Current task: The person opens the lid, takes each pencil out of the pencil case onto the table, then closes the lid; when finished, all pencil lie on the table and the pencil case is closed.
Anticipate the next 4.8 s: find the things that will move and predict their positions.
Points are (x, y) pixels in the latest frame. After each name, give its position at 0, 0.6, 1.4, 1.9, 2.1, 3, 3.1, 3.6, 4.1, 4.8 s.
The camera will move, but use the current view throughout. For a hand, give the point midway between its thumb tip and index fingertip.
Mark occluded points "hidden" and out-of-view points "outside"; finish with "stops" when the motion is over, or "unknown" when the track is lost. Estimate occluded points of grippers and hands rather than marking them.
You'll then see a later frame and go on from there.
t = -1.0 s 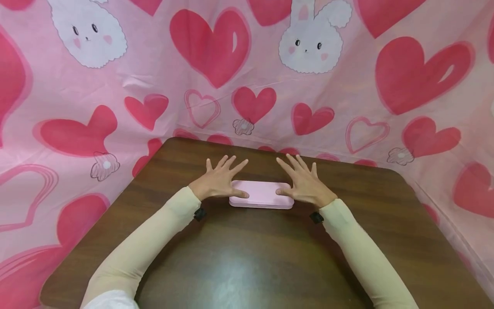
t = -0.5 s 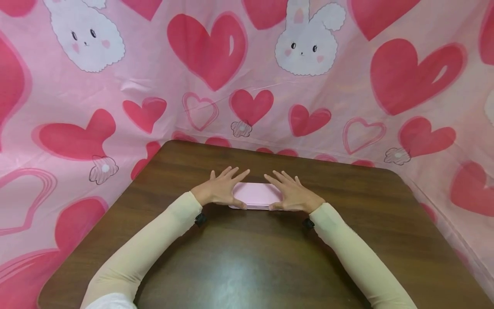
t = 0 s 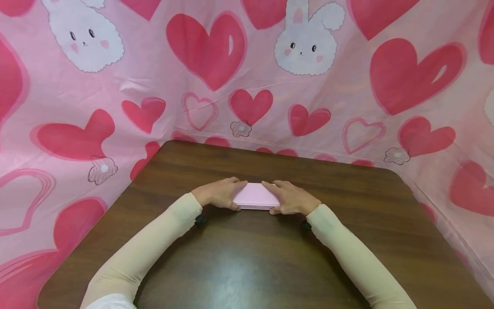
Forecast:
pink pencil case: (257, 196) (256, 196) (260, 196) (259, 196) (259, 194) (256, 183) stops
left hand: (244, 197) (244, 198) (240, 192) (232, 195) stops
right hand: (267, 199) (266, 198) (279, 196) (283, 189) (284, 186) (281, 172) (279, 175) (280, 180) (271, 185) (272, 189)

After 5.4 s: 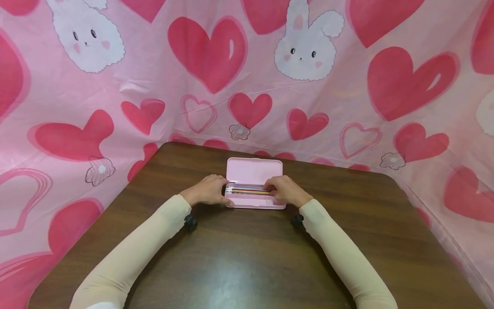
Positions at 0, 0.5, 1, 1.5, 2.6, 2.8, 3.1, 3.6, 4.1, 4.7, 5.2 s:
red pencil: hidden (253, 186) (256, 183) (286, 159) (301, 180) (298, 189) (298, 193) stops
right hand: (268, 193) (267, 193) (268, 188) (287, 163) (302, 182) (299, 190) (297, 195) (295, 197) (298, 182) (287, 164) (261, 173)

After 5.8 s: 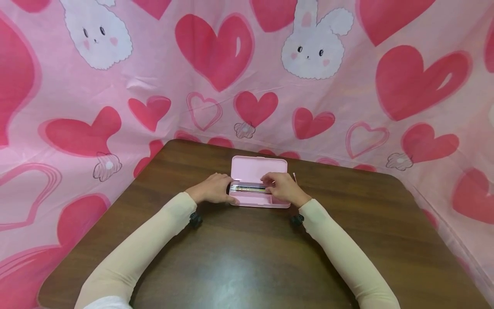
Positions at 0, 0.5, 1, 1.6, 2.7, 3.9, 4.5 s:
yellow pencil: hidden hidden hidden (258, 189) (298, 166) (307, 193) (305, 194)
right hand: (263, 187) (265, 190) (267, 191) (268, 194) (298, 166) (307, 194) (306, 191)

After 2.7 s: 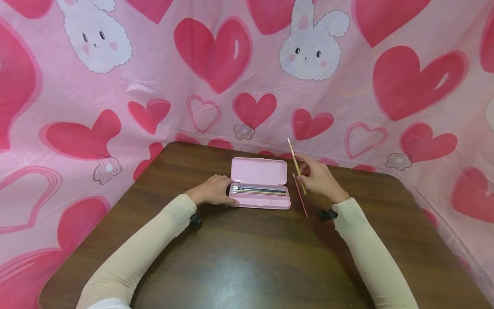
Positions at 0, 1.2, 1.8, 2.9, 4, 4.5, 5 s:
yellow pencil: (297, 167) (306, 194) (304, 195) hidden hidden hidden hidden
right hand: (297, 167) (306, 195) (305, 191) (267, 181) (268, 192) stops

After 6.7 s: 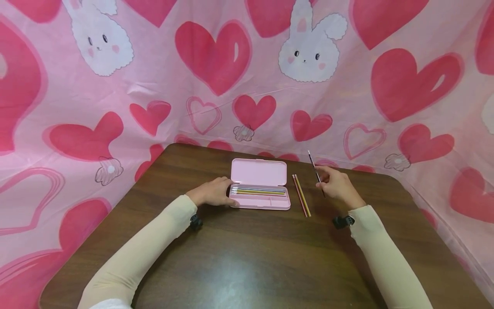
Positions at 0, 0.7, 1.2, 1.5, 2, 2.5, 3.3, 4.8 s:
black pencil: (316, 172) (310, 192) (307, 195) stops
right hand: (318, 177) (311, 196) (307, 198) (307, 199) (306, 188) (293, 172) (266, 184) (269, 192)

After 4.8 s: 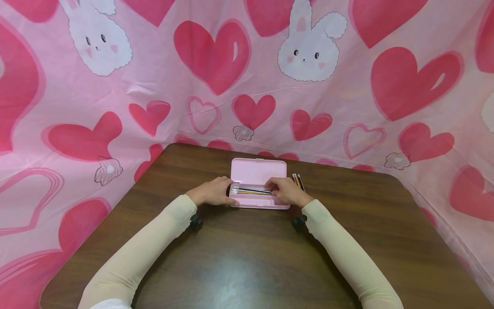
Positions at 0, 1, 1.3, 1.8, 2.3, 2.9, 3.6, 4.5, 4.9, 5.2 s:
dark blue pencil: (258, 191) (280, 173) (291, 172) (315, 173) (313, 188) (310, 194) (309, 196) hidden hidden hidden
right hand: (269, 191) (282, 175) (292, 175) (316, 176) (314, 190) (309, 196) (299, 178) (266, 187) (267, 191) (268, 191)

